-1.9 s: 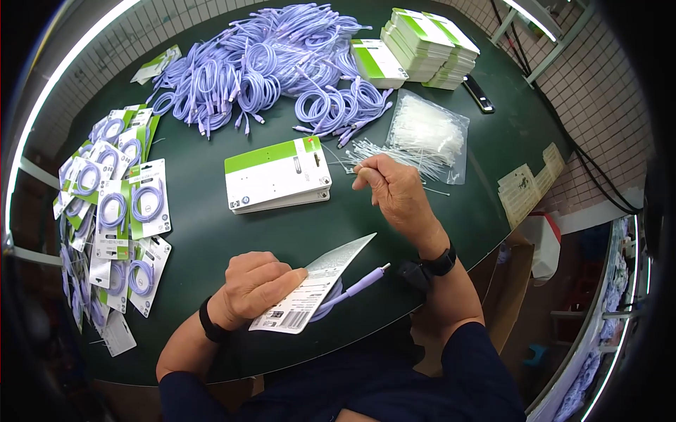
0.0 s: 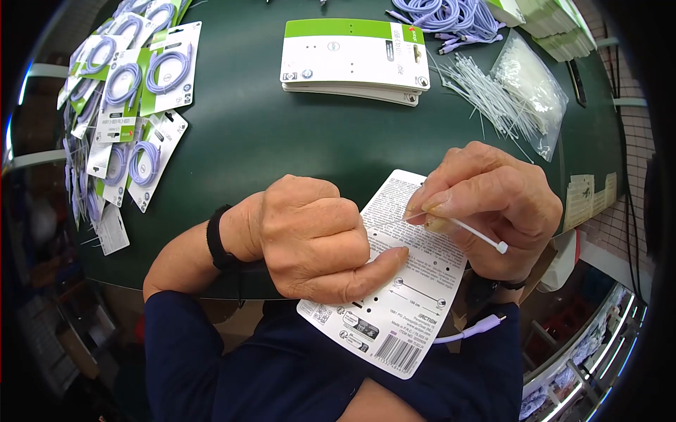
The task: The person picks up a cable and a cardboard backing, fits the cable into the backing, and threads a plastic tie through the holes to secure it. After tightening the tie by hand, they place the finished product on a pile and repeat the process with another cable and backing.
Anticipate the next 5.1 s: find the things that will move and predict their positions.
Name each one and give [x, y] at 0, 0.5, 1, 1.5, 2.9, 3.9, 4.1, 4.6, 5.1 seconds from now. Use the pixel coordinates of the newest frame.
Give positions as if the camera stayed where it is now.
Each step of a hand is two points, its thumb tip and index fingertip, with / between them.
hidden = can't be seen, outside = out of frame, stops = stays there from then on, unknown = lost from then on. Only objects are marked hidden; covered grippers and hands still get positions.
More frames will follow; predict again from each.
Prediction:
green and white cardboard backing: [389, 272] [389, 272] [401, 252] [381, 32] [400, 33] [420, 34] [417, 32] [413, 35] [430, 47]
coiled purple cable: [465, 331] [468, 326] [484, 279] [351, 27] [394, 36] [413, 34] [411, 31] [404, 33] [425, 51]
white plastic zip tie: [456, 223] [414, 237] [430, 178] [344, 128] [380, 120] [386, 154] [388, 154] [425, 160] [477, 77]
left hand: [365, 256]/[397, 247] [367, 255]/[393, 249] [380, 240]/[413, 222] [344, 28]/[338, 16] [376, 43]/[368, 25] [385, 47]/[380, 21] [387, 38]/[389, 19] [375, 38]/[373, 20] [406, 60]/[406, 42]
right hand: [428, 217]/[434, 206] [408, 229]/[407, 223] [444, 169]/[445, 148] [391, 152]/[393, 146] [398, 103]/[402, 92] [397, 126]/[405, 124] [389, 141]/[397, 143] [408, 132]/[441, 132] [453, 90]/[478, 84]

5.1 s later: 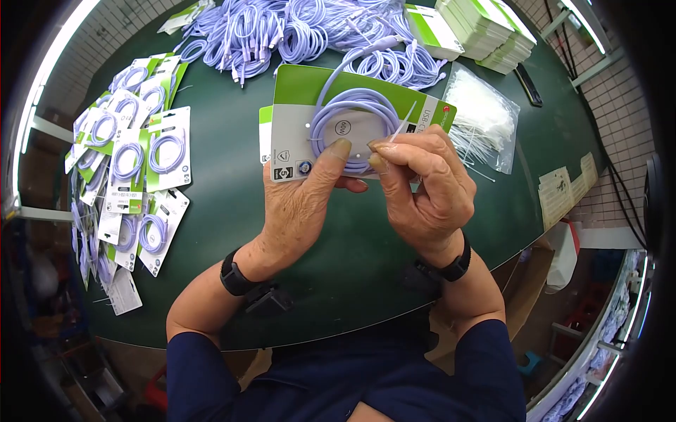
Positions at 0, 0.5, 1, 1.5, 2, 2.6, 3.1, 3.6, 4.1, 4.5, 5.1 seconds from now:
green and white cardboard backing: [357, 124] [355, 124] [350, 118] [347, 117] [346, 117] [351, 126] [356, 124] [352, 126] [376, 144] [386, 155] [384, 161]
coiled purple cable: [354, 129] [353, 128] [350, 126] [348, 126] [346, 126] [358, 134] [356, 131] [353, 130] [372, 146] [391, 170] [397, 179]
white plastic zip tie: [389, 140] [373, 149] [358, 187] [355, 185] [353, 186] [357, 178] [351, 173] [354, 177] [366, 197] [380, 211] [388, 212]
left hand: [339, 141]/[342, 123] [339, 140]/[341, 124] [333, 139]/[334, 121] [334, 141]/[336, 124] [331, 139]/[333, 121] [342, 154]/[345, 133] [341, 151]/[348, 136] [338, 139]/[342, 123] [355, 157]/[357, 134] [372, 182]/[376, 159] [378, 189]/[383, 166]
right hand: [375, 154]/[388, 147] [368, 166]/[362, 156] [371, 199]/[360, 185] [370, 196]/[361, 184] [367, 197]/[357, 188] [369, 174]/[364, 168] [363, 176]/[356, 169] [445, 131]/[456, 114] [415, 147]/[380, 140] [408, 157]/[381, 156] [428, 156]/[404, 148]

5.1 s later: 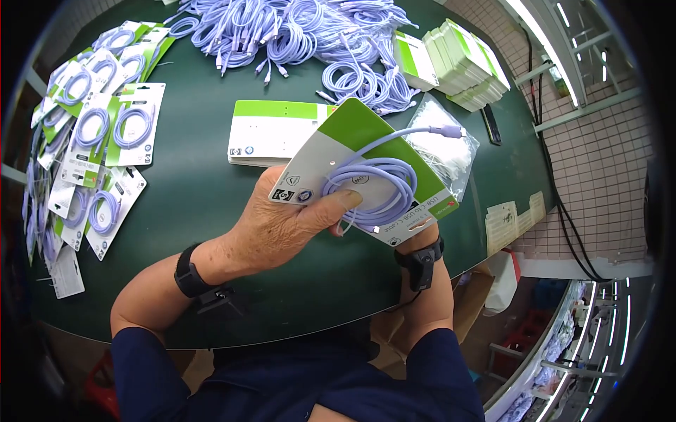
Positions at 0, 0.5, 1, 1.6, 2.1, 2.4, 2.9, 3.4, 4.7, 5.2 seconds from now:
green and white cardboard backing: [361, 172] [355, 174] [330, 223] [315, 156] [312, 194] [310, 194] [301, 195] [296, 195] [314, 201] [317, 198]
coiled purple cable: [371, 190] [354, 174] [333, 247] [297, 157] [291, 203] [301, 199] [293, 200] [294, 202] [297, 210] [291, 207]
white plastic zip tie: [349, 222] [341, 209] [347, 190] [298, 190] [296, 185] [295, 181] [294, 176] [294, 175] [300, 179] hidden
left hand: [354, 197]/[358, 177] [345, 181]/[346, 159] [328, 222]/[327, 211] [299, 177]/[293, 151] [281, 192]/[291, 144] [283, 199]/[300, 164] [281, 205]/[291, 185] [274, 200]/[286, 191] [281, 203]/[286, 198] [279, 193]/[278, 183]
right hand: [389, 175]/[367, 164] [381, 198]/[360, 182] [361, 167]/[366, 172] [366, 167]/[366, 147] [339, 191]/[343, 164] [326, 189]/[332, 167] [317, 195]/[318, 181] [315, 198]/[318, 184] [398, 157]/[403, 147] [387, 166]/[393, 166]

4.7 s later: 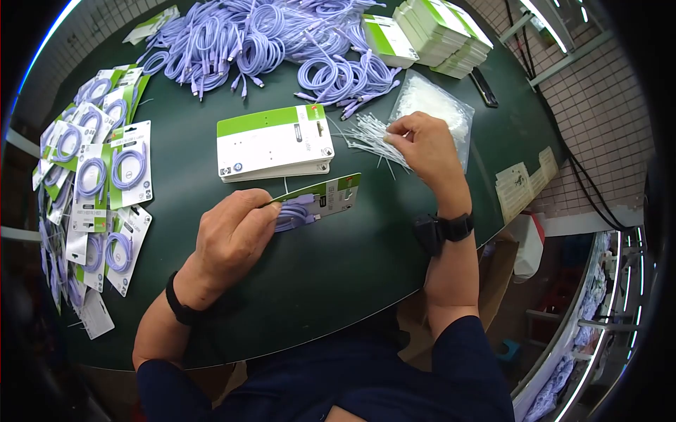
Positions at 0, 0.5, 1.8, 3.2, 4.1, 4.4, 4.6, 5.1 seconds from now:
green and white cardboard backing: [303, 205] [308, 201] [340, 221] hidden [338, 223] [341, 233] [335, 233] [313, 229]
coiled purple cable: [288, 216] [284, 214] [336, 227] hidden [340, 230] [332, 240] [316, 241] [304, 228]
white plastic zip tie: [285, 186] hidden [327, 197] hidden hidden hidden hidden hidden
white plastic zip tie: hidden [376, 152] [363, 158] [329, 178] [331, 249] [341, 244] [323, 218] [304, 190]
left hand: [272, 212]/[274, 208] [270, 203]/[266, 194] [312, 230]/[318, 223] unknown
right hand: [386, 142]/[389, 130] [379, 153]/[386, 151] [362, 140]/[362, 146] [322, 181]/[326, 186] [325, 205]/[320, 203] [319, 211]/[310, 204] [335, 182]/[327, 177] [321, 212]/[298, 183]

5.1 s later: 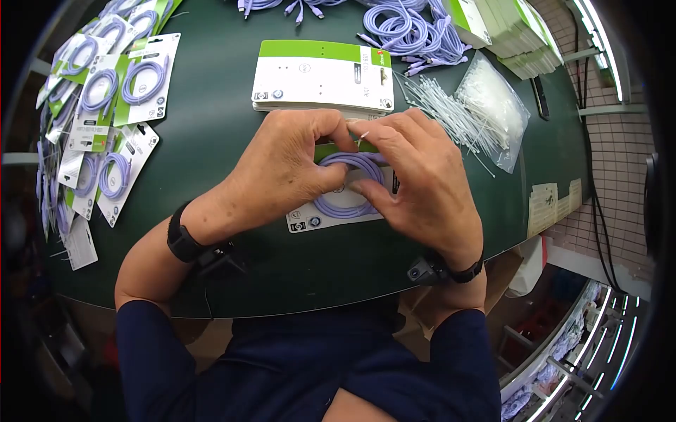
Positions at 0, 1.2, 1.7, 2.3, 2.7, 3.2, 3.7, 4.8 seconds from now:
green and white cardboard backing: [359, 188] [360, 193] [360, 195] [358, 195] [354, 192] [356, 184] [355, 178] [344, 178]
coiled purple cable: [349, 185] [353, 190] [353, 192] [352, 193] [348, 190] [345, 183] [344, 178] [335, 178]
white plastic zip tie: [361, 138] [364, 137] [366, 133] [368, 127] [361, 149] [376, 191] [366, 165] [358, 162]
left hand: [337, 168]/[344, 155] [342, 170]/[348, 159] [339, 174]/[348, 161] [344, 176]/[350, 162] [340, 169]/[347, 157] [334, 163]/[355, 148] [329, 158]/[353, 142] [327, 160]/[346, 144]
right hand: [373, 170]/[359, 127] [364, 123]/[370, 121] [364, 114]/[373, 111] [365, 114]/[375, 108] [367, 135]/[359, 123] [370, 182]/[355, 163] [369, 179]/[370, 171] [358, 177]/[362, 176]

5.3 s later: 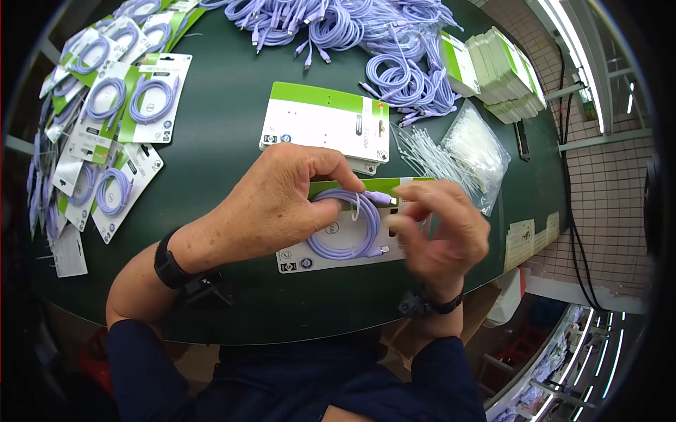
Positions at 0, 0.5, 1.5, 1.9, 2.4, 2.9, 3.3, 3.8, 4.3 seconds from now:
green and white cardboard backing: [354, 225] [383, 228] [374, 239] [355, 254] [372, 248] [376, 245] [377, 241] [365, 210] [356, 205]
coiled purple cable: [342, 224] [355, 232] [364, 240] [342, 258] [362, 249] [363, 247] [368, 245] [338, 215] [338, 212]
white plastic zip tie: hidden hidden [368, 205] [342, 209] [362, 211] hidden hidden hidden hidden
white plastic zip tie: [356, 208] [359, 208] [373, 202] [353, 241] [365, 234] [372, 207] [373, 205] [359, 188] [342, 169]
left hand: [332, 205]/[349, 193] [341, 209]/[368, 190] [349, 234]/[363, 229] [333, 243]/[349, 239] [346, 252]/[363, 250] [353, 252]/[368, 239] [351, 241]/[372, 230] [338, 206]/[345, 178] [334, 204]/[338, 193]
right hand: [395, 207]/[410, 186] [410, 204]/[370, 183] [395, 195]/[400, 198] [411, 186]/[415, 190] [372, 232]/[364, 229] [359, 217]/[367, 222] [357, 212]/[367, 215] [402, 206]/[419, 190] [375, 206]/[384, 193]

